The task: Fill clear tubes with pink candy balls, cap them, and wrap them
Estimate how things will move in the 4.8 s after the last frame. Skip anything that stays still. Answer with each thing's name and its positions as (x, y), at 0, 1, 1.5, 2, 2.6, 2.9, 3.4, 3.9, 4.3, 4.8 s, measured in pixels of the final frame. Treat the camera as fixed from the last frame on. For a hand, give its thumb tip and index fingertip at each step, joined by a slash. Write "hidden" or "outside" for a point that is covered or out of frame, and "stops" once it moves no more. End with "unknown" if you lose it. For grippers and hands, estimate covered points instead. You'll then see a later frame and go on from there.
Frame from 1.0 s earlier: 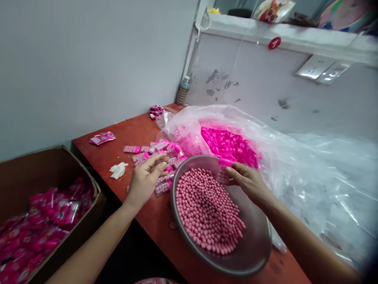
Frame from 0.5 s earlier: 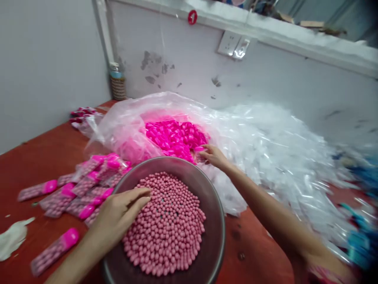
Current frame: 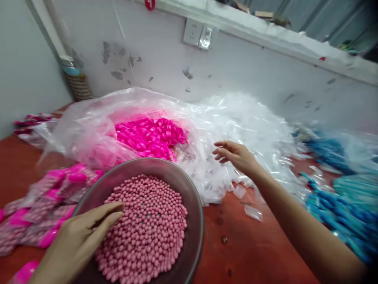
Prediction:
clear plastic tube: (253, 212) (253, 212) (253, 212) (247, 199) (131, 242) (148, 198) (105, 228) (110, 213) (108, 218) (109, 215)
left hand: (121, 216)/(124, 205) (48, 202)/(63, 186) unknown
right hand: (213, 149)/(209, 145) (76, 210)/(75, 194) (261, 198)/(259, 195) (249, 202)/(243, 189) (146, 239)/(124, 230) (152, 197)/(153, 197) (112, 232)/(108, 219) (127, 213)/(127, 202) (178, 144)/(176, 144) (173, 142)/(174, 141)

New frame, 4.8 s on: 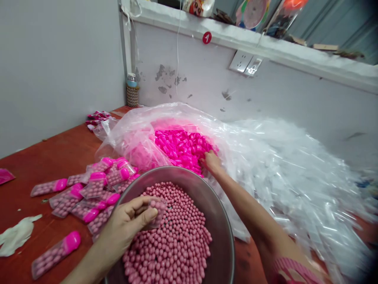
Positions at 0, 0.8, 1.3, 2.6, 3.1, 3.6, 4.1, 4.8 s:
clear plastic tube: (155, 213) (145, 217) (147, 223) (151, 244) (150, 234) hidden hidden hidden
pink flip cap: hidden (169, 204) (173, 201) (160, 227) (153, 217) hidden hidden hidden
clear plastic tube: hidden hidden hidden hidden (275, 237) (275, 237) (282, 241) hidden
left hand: (160, 209)/(162, 203) (153, 205)/(157, 199) (153, 218)/(160, 206) (153, 231)/(165, 223) (148, 221)/(154, 206) unknown
right hand: (203, 158)/(203, 156) (172, 221)/(171, 220) (173, 209)/(171, 197) (161, 219)/(155, 214) (152, 209)/(148, 215) unknown

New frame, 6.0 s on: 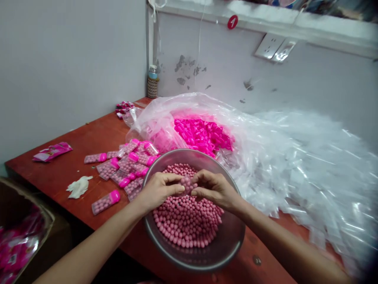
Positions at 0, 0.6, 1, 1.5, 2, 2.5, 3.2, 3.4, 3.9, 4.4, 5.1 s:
clear plastic tube: (188, 185) (178, 178) (177, 179) (175, 176) (169, 176) (179, 180) (178, 187) (179, 187) (182, 188) (184, 190) (174, 182)
pink flip cap: hidden hidden hidden hidden (186, 176) (193, 193) (181, 182) (184, 183) (180, 182) (184, 182) (175, 173)
left hand: (185, 188)/(191, 183) (183, 175)/(183, 172) (183, 173)/(182, 173) (180, 174)/(181, 174) (170, 169)/(174, 168) (177, 179)/(182, 177) (180, 184)/(186, 186) (180, 185)/(186, 187) (178, 183)/(185, 182) (181, 186)/(187, 175) unknown
right hand: (192, 193)/(192, 187) (219, 151)/(217, 151) (218, 149)/(218, 147) (225, 147)/(225, 148) (188, 176)/(186, 180) (184, 183)/(181, 178) (188, 186)/(176, 177) (186, 189)/(183, 181) (185, 188)/(178, 181) (190, 178)/(181, 174) (183, 172)/(175, 168)

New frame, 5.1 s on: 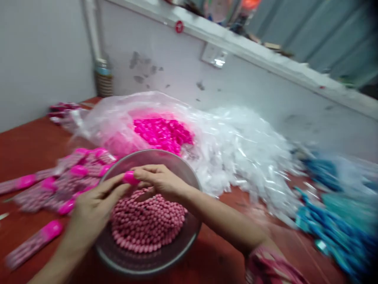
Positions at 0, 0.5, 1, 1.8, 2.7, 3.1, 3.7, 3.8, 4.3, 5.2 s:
clear plastic tube: hidden (258, 190) (247, 188) (139, 198) (137, 197) (140, 186) stops
right hand: (138, 175)/(132, 173) (251, 186)/(256, 186) (244, 179)/(245, 179) (150, 194)/(139, 188) (137, 209)/(134, 200) (146, 193)/(143, 181) (189, 143)/(186, 145) (190, 141)/(187, 142) (186, 136)/(184, 137) (154, 182)/(148, 168)

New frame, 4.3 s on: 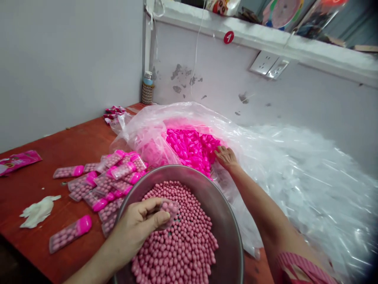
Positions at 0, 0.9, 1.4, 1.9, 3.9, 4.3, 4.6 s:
clear plastic tube: (168, 212) (166, 215) (164, 227) (159, 213) hidden hidden hidden
pink flip cap: hidden (179, 212) (170, 221) (173, 203) hidden hidden hidden
clear plastic tube: hidden hidden hidden hidden (323, 263) (214, 271) (158, 253)
left hand: (172, 212)/(176, 209) (166, 221)/(175, 216) (165, 224)/(175, 221) (162, 207)/(169, 194) (176, 230)/(178, 207) (208, 267)/(213, 243) (169, 235)/(181, 221)
right hand: (218, 154)/(215, 154) (181, 216)/(177, 194) (176, 231)/(168, 224) (190, 222)/(181, 198) (325, 261)/(321, 254) (218, 281)/(207, 249) (171, 266)/(156, 236)

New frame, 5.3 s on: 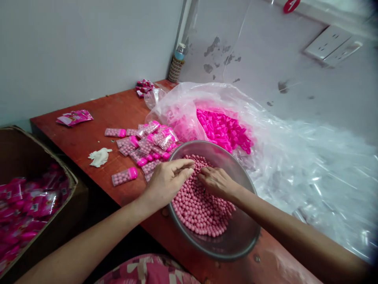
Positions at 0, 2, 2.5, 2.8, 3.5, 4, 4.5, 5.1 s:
clear plastic tube: (201, 175) (208, 169) (206, 165) (205, 168) (207, 174) (202, 168) (211, 177) (206, 165)
pink flip cap: hidden hidden (216, 171) (227, 165) (213, 171) (211, 158) (218, 170) (210, 155)
left hand: (193, 169)/(196, 162) (215, 167)/(211, 164) (214, 163)/(212, 159) (210, 166)/(212, 161) (208, 174)/(217, 169) (208, 163)/(211, 159) (210, 173)/(219, 165) (202, 159)/(202, 149)

